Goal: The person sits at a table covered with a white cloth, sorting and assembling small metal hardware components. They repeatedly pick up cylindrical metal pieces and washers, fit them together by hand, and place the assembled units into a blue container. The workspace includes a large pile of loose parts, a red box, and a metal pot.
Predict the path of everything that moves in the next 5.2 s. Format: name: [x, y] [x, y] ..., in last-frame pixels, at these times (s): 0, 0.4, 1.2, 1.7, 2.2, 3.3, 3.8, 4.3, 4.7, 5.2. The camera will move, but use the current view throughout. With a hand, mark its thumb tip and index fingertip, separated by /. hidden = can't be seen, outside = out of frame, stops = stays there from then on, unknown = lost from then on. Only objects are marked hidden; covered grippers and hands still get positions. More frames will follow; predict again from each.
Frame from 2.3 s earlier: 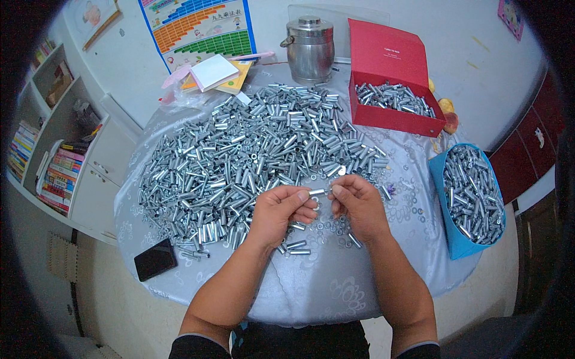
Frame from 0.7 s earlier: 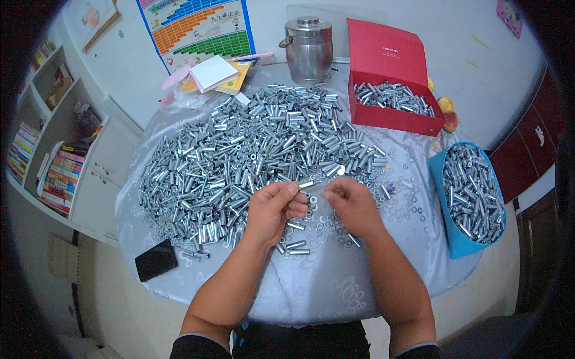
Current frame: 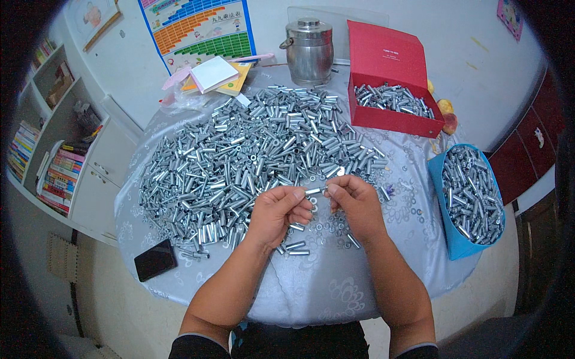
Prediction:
silver sleeve anchor bolt: [313, 191] [314, 193] [311, 188] [311, 191] [314, 191] [319, 196] [318, 195] [318, 195] [318, 196] [346, 201]
small hex nut: hidden hidden hidden [338, 190] [331, 187] [333, 194] [329, 194] [331, 194] [329, 196] [364, 205]
left hand: [298, 191]/[305, 194] [298, 193]/[305, 195] [294, 188]/[301, 193] [297, 190]/[303, 193] [298, 191]/[305, 194] [304, 196]/[310, 196] [302, 195]/[309, 195] [303, 195]/[309, 195] [304, 196]/[309, 195] [340, 207]/[345, 197]
right hand: [333, 186]/[328, 187] [334, 186]/[329, 186] [336, 218]/[335, 210] [338, 196]/[341, 191] [334, 193]/[338, 188] [338, 187]/[335, 197] [334, 192]/[334, 205] [336, 189]/[335, 203] [335, 190]/[334, 203] [366, 208]/[365, 198]

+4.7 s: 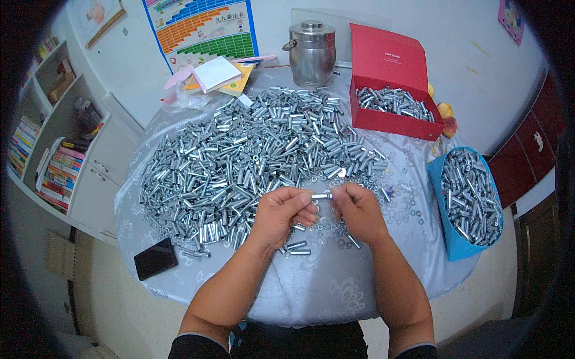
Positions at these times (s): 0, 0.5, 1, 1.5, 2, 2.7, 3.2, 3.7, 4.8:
silver sleeve anchor bolt: [319, 196] [347, 201] [426, 224] [477, 209] [413, 220] stops
silver metal sleeve: hidden hidden hidden hidden hidden [262, 166] [274, 183] [301, 201] [299, 190]
silver threaded bolt: hidden hidden hidden hidden hidden hidden [308, 197] [314, 200] [320, 187]
small hex nut: [331, 196] [365, 205] [444, 231] hidden hidden hidden hidden hidden hidden
left hand: [305, 196]/[310, 195] [342, 206]/[346, 197] [427, 225]/[430, 219] [412, 180]/[412, 176] [285, 179]/[289, 176] [252, 172]/[255, 168] [273, 183]/[275, 179] [312, 209]/[310, 196] [292, 187]/[295, 176]
right hand: [336, 190]/[335, 203] [367, 208]/[366, 198] [442, 233]/[441, 227] [484, 210]/[482, 205] [430, 183]/[432, 178] [282, 217]/[290, 210] [306, 208]/[314, 206] [314, 214]/[317, 201] [333, 193]/[333, 182]

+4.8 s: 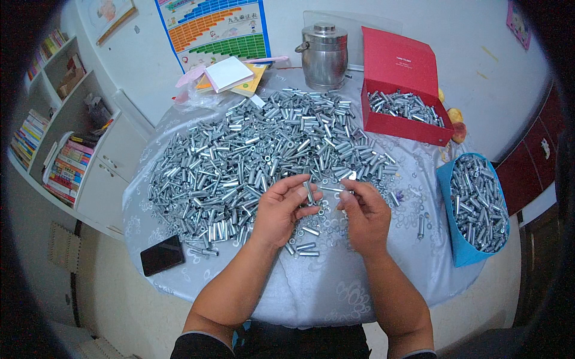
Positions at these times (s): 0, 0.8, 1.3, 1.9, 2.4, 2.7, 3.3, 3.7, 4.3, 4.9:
silver metal sleeve: [310, 192] [309, 193] [312, 195] [320, 200] [326, 205] [321, 201] [320, 191] [299, 178] [320, 193] [320, 194]
silver threaded bolt: [331, 189] [328, 193] [318, 199] [323, 202] [324, 201] [324, 201] [326, 190] [304, 176] [325, 192] [324, 193]
left hand: [303, 189]/[306, 178] [309, 195]/[312, 189] [299, 188]/[310, 185] [312, 194]/[323, 193] [323, 204]/[327, 199] [312, 197]/[320, 197] [308, 193]/[314, 189] [289, 182]/[295, 179] [305, 192]/[314, 193] [305, 194]/[315, 196]
right hand: [344, 196]/[344, 185] [343, 196]/[341, 190] [328, 206]/[326, 199] [325, 209]/[329, 199] [335, 201]/[337, 200] [339, 196]/[340, 199] [348, 189]/[348, 190] [339, 200]/[342, 192] [343, 188]/[338, 192] [338, 192]/[333, 191]

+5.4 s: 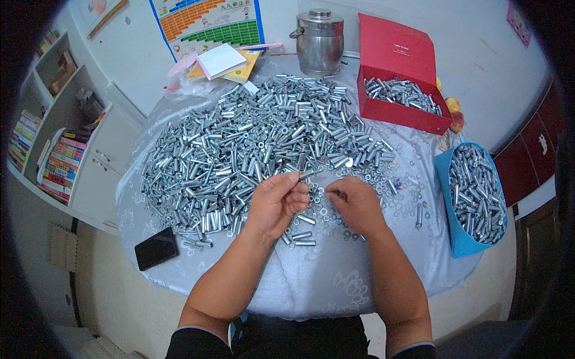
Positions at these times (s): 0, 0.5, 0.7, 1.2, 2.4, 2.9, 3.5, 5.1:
silver metal sleeve: [305, 175] [307, 176] [308, 177] [312, 179] [315, 182] [306, 177] [315, 181] [324, 187]
silver threaded bolt: [309, 173] [312, 174] [313, 176] [316, 179] [319, 181] [310, 175] [320, 180] [328, 187]
left hand: [291, 176]/[300, 178] [293, 177]/[301, 180] [294, 177]/[302, 181] [298, 179]/[306, 183] [300, 181]/[309, 187] [292, 176]/[301, 182] [300, 179]/[307, 186] [311, 188]/[318, 185]
right hand: [330, 195]/[329, 190] [331, 190]/[331, 186] [339, 181]/[335, 181] [342, 175]/[337, 173] [332, 184]/[331, 177] [323, 205]/[325, 194] [337, 186]/[339, 169] [344, 171]/[338, 192]

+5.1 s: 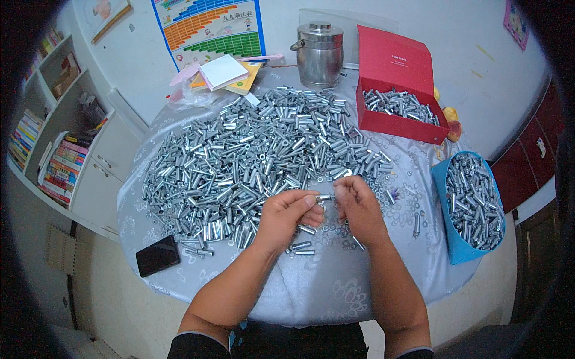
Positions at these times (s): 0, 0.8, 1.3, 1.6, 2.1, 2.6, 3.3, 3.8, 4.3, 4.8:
silver metal sleeve: [323, 197] [324, 197] [323, 197] [324, 198] [322, 199] [319, 202] [434, 235] hidden hidden hidden
silver threaded bolt: [327, 197] [328, 197] [326, 197] [327, 198] [325, 198] [323, 202] [436, 237] hidden hidden hidden
left hand: [311, 198]/[318, 195] [310, 198]/[317, 195] [310, 199]/[316, 194] [310, 198]/[316, 193] [314, 203]/[318, 194] [316, 205]/[320, 196] [429, 232]/[431, 226] [402, 200]/[404, 197] [253, 192]/[254, 185] [265, 203]/[265, 197]
right hand: [343, 182]/[337, 202] [340, 188]/[335, 209] [336, 190]/[333, 206] [335, 192]/[334, 206] [336, 192]/[333, 207] [335, 199]/[334, 203] [444, 236]/[437, 237] [466, 222]/[465, 214] [350, 171]/[347, 167] [303, 196]/[309, 192]

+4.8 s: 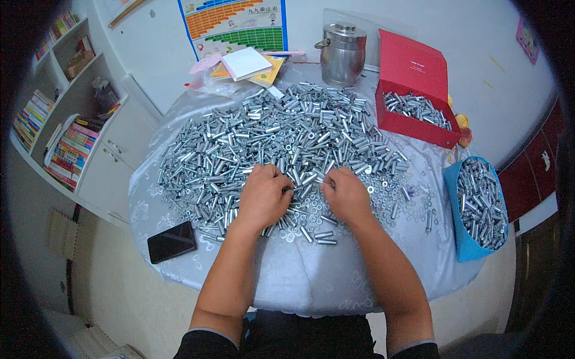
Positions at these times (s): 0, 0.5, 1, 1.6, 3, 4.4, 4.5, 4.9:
silver metal sleeve: hidden [306, 182] [319, 185] [333, 192] [335, 196] [332, 185] stops
silver threaded bolt: [320, 180] [325, 188] [338, 187] [338, 194] [337, 196] [337, 185] stops
left hand: [289, 193]/[289, 186] [299, 186]/[301, 176] [312, 192]/[312, 182] [321, 191]/[324, 187] [335, 203]/[336, 193] [322, 185]/[326, 185] stops
right hand: [324, 188]/[330, 184] [335, 193]/[339, 190] [351, 193]/[352, 190] [346, 195]/[337, 190] [342, 199]/[343, 194] [352, 216]/[351, 210] [352, 217]/[351, 212] [355, 218]/[356, 206]

